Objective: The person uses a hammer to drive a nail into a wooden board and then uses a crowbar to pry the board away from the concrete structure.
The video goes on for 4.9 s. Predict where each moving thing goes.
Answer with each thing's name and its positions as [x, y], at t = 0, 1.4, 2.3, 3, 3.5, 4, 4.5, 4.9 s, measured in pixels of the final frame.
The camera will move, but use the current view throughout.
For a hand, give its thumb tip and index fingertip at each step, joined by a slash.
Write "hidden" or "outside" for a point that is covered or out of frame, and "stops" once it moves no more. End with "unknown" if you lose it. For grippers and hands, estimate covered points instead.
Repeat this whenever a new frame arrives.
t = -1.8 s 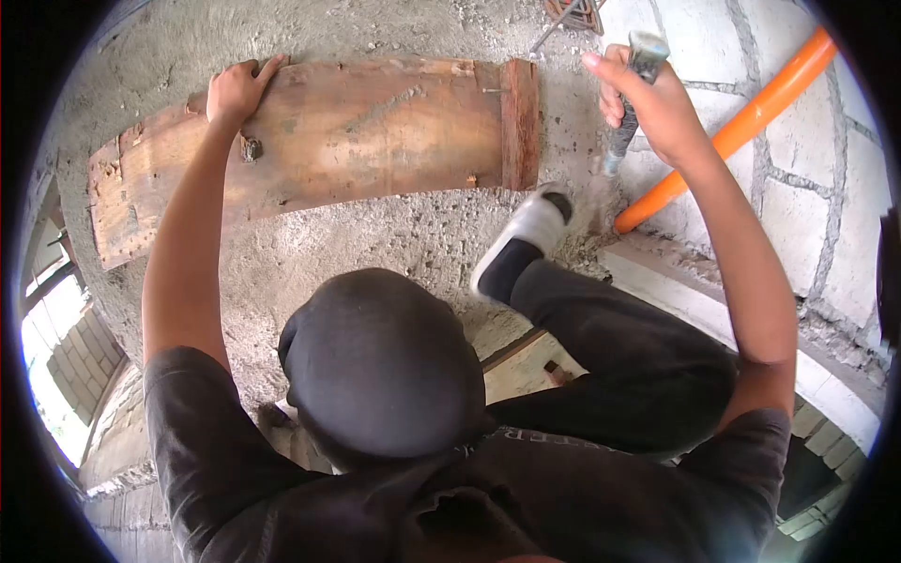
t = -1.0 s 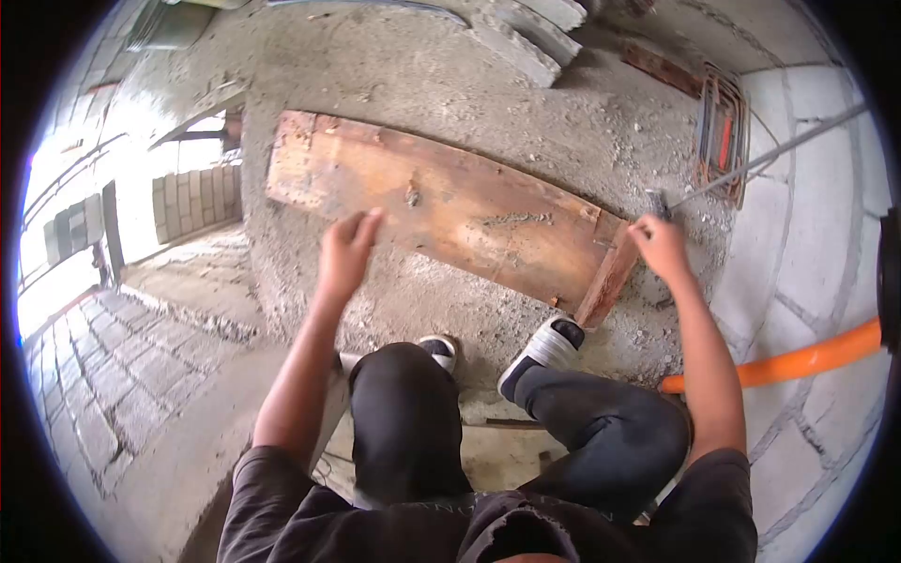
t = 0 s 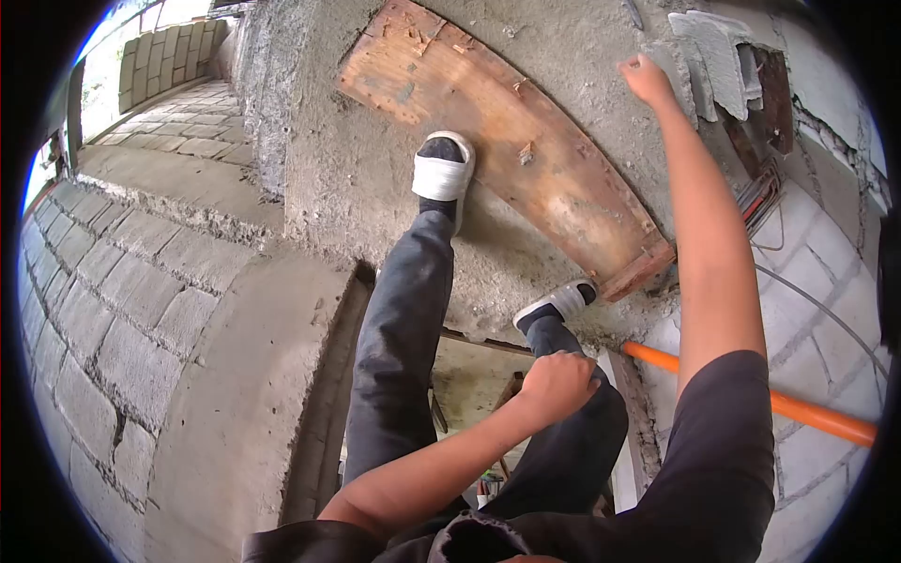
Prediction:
long dark steel crowbar: [632, 14] outside [795, 197] [682, 471] [747, 389] [563, 403] [568, 372] [552, 368]
left hand: [594, 386]/[576, 381] [540, 368]/[518, 372] [546, 287]/[529, 247] [662, 471]/[640, 453] [752, 388]/[722, 405] [559, 362]/[535, 349] [640, 275]/[631, 259] [642, 291]/[626, 272]
right hand: [621, 64]/[632, 63] [607, 9]/[634, 6] [682, 254]/[684, 268] [712, 476]/[706, 464] [643, 404]/[630, 408] [546, 476]/[540, 487] [554, 446]/[540, 457] [544, 444]/[533, 455]

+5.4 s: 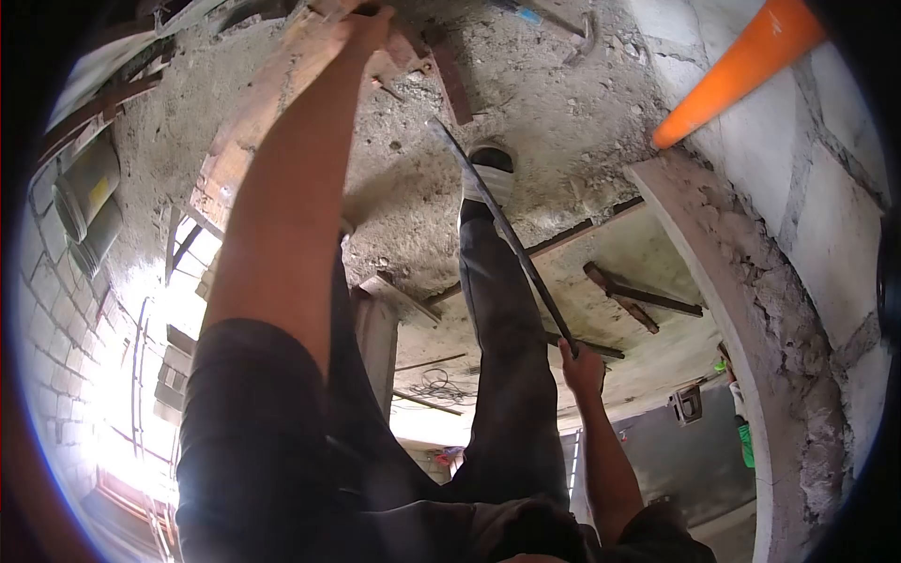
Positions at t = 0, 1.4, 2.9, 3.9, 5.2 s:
long dark steel crowbar: [511, 236] [502, 197] [201, 264] [221, 219] [274, 160]
plywood board with nailed end batten: [268, 91] [278, 119] stops
left hand: [396, 14]/[364, 25] [417, 192]/[419, 193] [181, 343]/[190, 346] [171, 347]/[178, 351] [210, 239]/[214, 247]
right hand: [562, 341]/[572, 352] [553, 321]/[561, 347] [220, 290]/[239, 287] [210, 269]/[214, 264] [246, 198]/[251, 194]

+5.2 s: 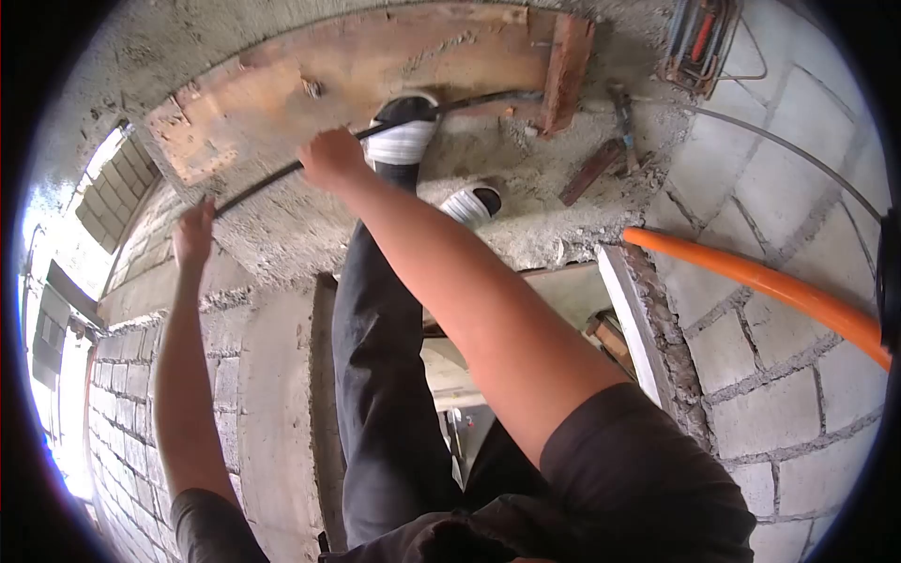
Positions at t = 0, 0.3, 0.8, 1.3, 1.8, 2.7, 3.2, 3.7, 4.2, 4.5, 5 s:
long dark steel crowbar: [360, 135] [373, 151] [390, 154] [374, 134] [386, 194] [375, 126] [397, 176] [379, 159] [375, 151] [382, 169] [356, 188]
left hand: [210, 202]/[206, 213] [214, 244]/[210, 259] [211, 268]/[212, 277] [223, 197]/[217, 213] [229, 322]/[232, 341] [218, 179]/[213, 187] [251, 282]/[242, 311] [223, 241]/[207, 276] [212, 231]/[192, 270] [230, 258]/[211, 297] [214, 288]/[202, 320]
right hand: [308, 171]/[314, 166] [313, 200]/[323, 188] [329, 205]/[332, 199] [298, 188]/[326, 166] [309, 282]/[341, 241] [517, 142]/[531, 136] [547, 115]/[573, 114] [382, 174]/[389, 143] [390, 154]/[398, 144] [395, 168]/[401, 159] [375, 178]/[382, 170]

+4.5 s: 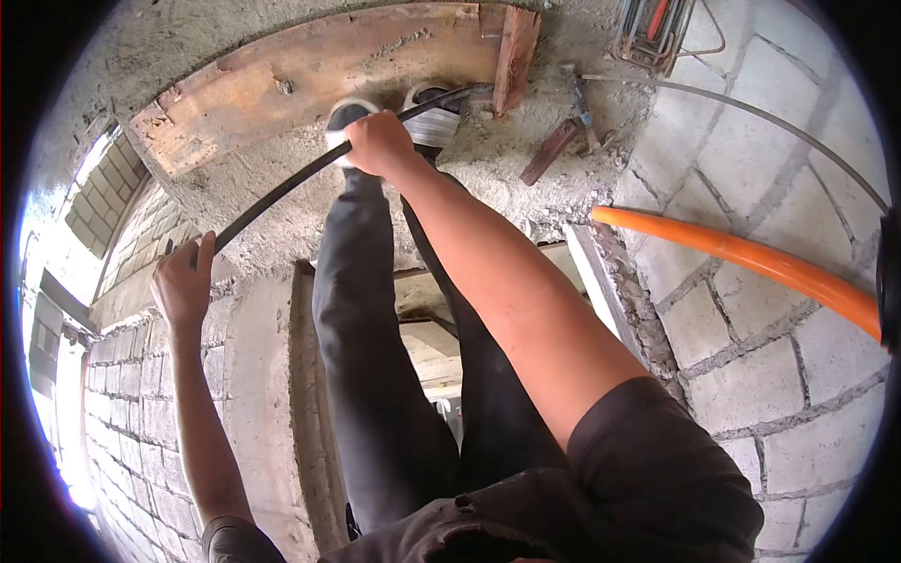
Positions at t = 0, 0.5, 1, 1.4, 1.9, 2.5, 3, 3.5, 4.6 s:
long dark steel crowbar: [335, 153] [313, 171] [332, 121] [329, 100] [322, 130] [336, 151] [339, 101] [337, 78] [345, 91]
left hand: [208, 233]/[192, 268] [196, 260]/[185, 289] [197, 179]/[179, 206] [201, 135]/[190, 147] [203, 186]/[185, 212] [221, 232]/[205, 264] [172, 168]/[149, 196] [197, 101]/[179, 117] [200, 137]/[178, 157]
right hand: [350, 153]/[356, 145] [333, 163]/[339, 155] [347, 122]/[353, 115] [334, 108]/[344, 101] [346, 127]/[357, 115] [363, 142]/[368, 138] [341, 107]/[349, 97] [338, 85]/[353, 75] [348, 101]/[359, 88]

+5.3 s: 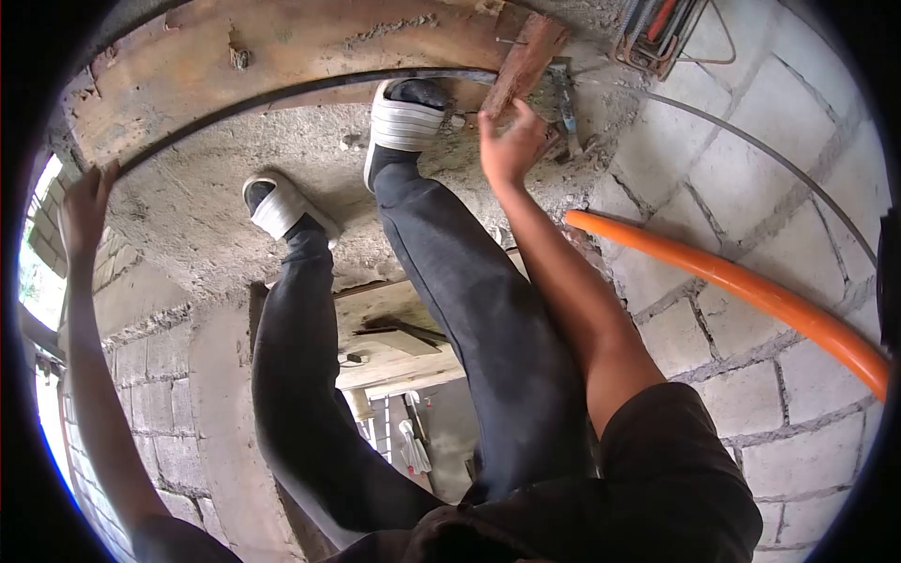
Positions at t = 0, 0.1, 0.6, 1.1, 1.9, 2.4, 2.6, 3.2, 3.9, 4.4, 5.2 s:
long dark steel crowbar: [293, 90] [288, 110] [298, 115] [281, 69] [288, 125] [283, 81] [283, 96] [294, 129] [431, 347] [283, 128] [289, 142]
left hand: [111, 164]/[93, 187] [106, 211]/[88, 239] [74, 210]/[47, 252] [122, 83]/[102, 100] [113, 219]/[90, 259] [135, 110]/[126, 124] [110, 157]/[98, 168] [119, 220]/[97, 258] [426, 516]/[386, 499] [134, 212]/[130, 207] [99, 243]/[93, 268]
right hand: [473, 116]/[513, 100] [421, 129]/[459, 85] [295, 120]/[296, 97] [271, 82]/[291, 74] [288, 140]/[297, 122] [272, 99]/[286, 84] [270, 115]/[286, 98] [290, 144]/[301, 125] [414, 247]/[427, 246] [276, 146]/[290, 125] [283, 161]/[328, 136]

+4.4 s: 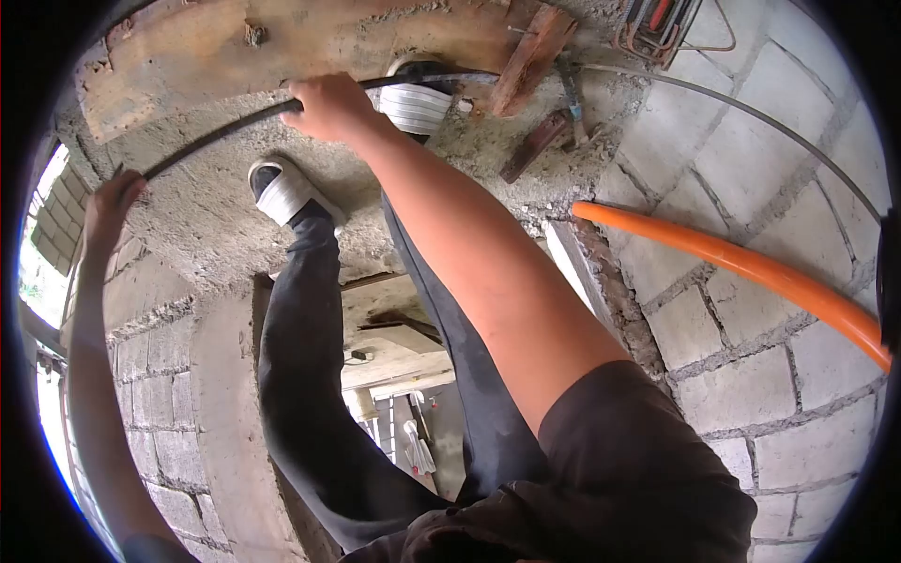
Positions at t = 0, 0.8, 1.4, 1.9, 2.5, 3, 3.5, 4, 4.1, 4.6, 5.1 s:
long dark steel crowbar: [293, 104] [302, 106] [283, 70] [276, 81] [302, 110] [288, 48] [314, 4] [304, 44] [300, 38] [300, 33] [293, 66]
left hand: [139, 186]/[135, 182] [102, 201]/[93, 229] [120, 100]/[112, 108] [106, 130]/[94, 148] [106, 178]/[93, 209] [109, 57]/[106, 53] unknown
right hand: [286, 121]/[300, 101] [295, 125]/[340, 107] [277, 73]/[308, 66] [279, 85]/[316, 81] [304, 120]/[334, 104] [296, 52]/[324, 54] [360, 34]/[376, 42] [316, 42]/[336, 50] [313, 36]/[334, 45] [307, 29]/[328, 33] [297, 67]/[336, 63]

